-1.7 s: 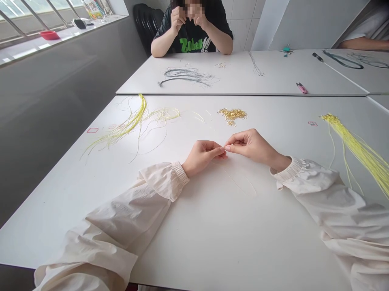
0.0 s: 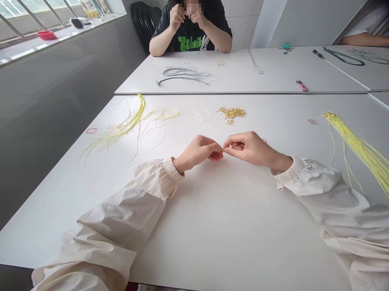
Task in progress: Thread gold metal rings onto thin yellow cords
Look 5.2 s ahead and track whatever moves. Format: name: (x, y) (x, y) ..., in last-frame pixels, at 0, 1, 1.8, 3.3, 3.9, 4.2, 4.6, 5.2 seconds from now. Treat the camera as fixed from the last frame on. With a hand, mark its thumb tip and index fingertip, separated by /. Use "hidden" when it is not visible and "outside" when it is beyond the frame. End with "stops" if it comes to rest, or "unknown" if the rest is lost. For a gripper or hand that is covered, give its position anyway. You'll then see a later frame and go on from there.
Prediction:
thin pale yellow cord: (238, 176) (237, 181) (238, 181) (233, 174) (224, 160) (230, 167) (236, 177) (232, 175)
left hand: (224, 148)/(224, 156) (224, 152)/(221, 158) (223, 149)/(223, 157) (223, 151)/(219, 158) (217, 139)/(216, 145) (218, 141)/(217, 148) (223, 149)/(220, 158) (220, 140)/(220, 146)
right hand: (227, 150)/(230, 155) (228, 149)/(226, 153) (228, 150)/(228, 154) (228, 147)/(228, 149) (227, 147)/(224, 141) (228, 146)/(225, 149) stops

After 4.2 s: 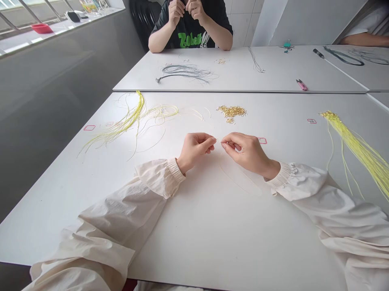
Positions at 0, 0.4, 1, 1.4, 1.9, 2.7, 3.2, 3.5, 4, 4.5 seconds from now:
thin pale yellow cord: (228, 166) (234, 175) (230, 174) (232, 172) (232, 175) (232, 175) (234, 173) stops
left hand: (217, 140)/(216, 147) (222, 149)/(219, 157) (219, 140)/(218, 146) (221, 143)/(220, 150) (224, 146)/(222, 153) (221, 141)/(219, 148) (223, 142)/(221, 150) stops

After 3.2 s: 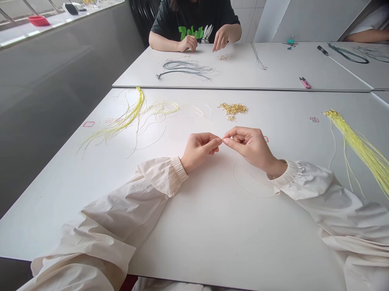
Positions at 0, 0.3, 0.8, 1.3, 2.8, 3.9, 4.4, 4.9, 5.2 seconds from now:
thin pale yellow cord: (235, 171) (235, 172) (236, 172) (236, 172) (236, 175) (235, 164) (238, 164) (239, 161) (226, 145)

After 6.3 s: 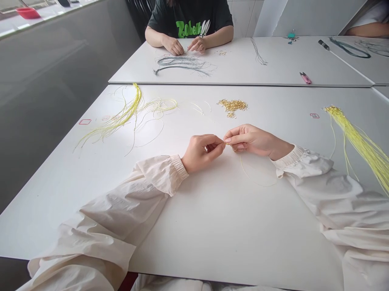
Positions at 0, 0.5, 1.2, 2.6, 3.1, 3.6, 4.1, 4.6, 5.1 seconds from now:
thin pale yellow cord: (241, 162) (231, 157) (222, 135) stops
left hand: (224, 146)/(223, 151) (218, 133)/(217, 140) (221, 134)/(218, 141) (225, 135)/(221, 142) stops
right hand: (224, 142)/(230, 146) (221, 138)/(223, 141) (224, 131)/(227, 136) (226, 137)/(228, 137) (227, 137)/(229, 139) (228, 139)/(230, 141) (226, 139)/(227, 138) (226, 136)/(229, 139) (227, 137)/(227, 134)

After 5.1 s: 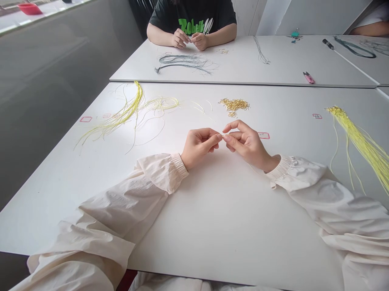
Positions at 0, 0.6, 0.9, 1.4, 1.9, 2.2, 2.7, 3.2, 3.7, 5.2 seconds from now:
thin pale yellow cord: (223, 137) (222, 138) (223, 140) (237, 155) (240, 158) (239, 158) (221, 137) stops
left hand: (224, 136)/(220, 144) (224, 135)/(220, 142) (222, 135)/(219, 142) (223, 142)/(221, 149) (227, 147)/(223, 152) (226, 144)/(222, 150) (219, 133)/(218, 140) (221, 134)/(219, 141) stops
right hand: (226, 138)/(226, 135) (222, 140)/(225, 142) (226, 142)/(225, 145) (226, 140)/(227, 144) (226, 141)/(229, 146) (226, 143)/(227, 147) (222, 137)/(223, 136) (225, 133)/(228, 137) (225, 132)/(228, 137) (224, 138)/(226, 139)

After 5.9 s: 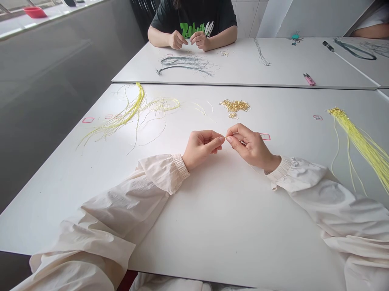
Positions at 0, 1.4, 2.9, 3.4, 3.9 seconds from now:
left hand: (226, 140)/(224, 145) (221, 138)/(220, 144) (220, 134)/(219, 140) (224, 135)/(220, 141) (225, 135)/(222, 141)

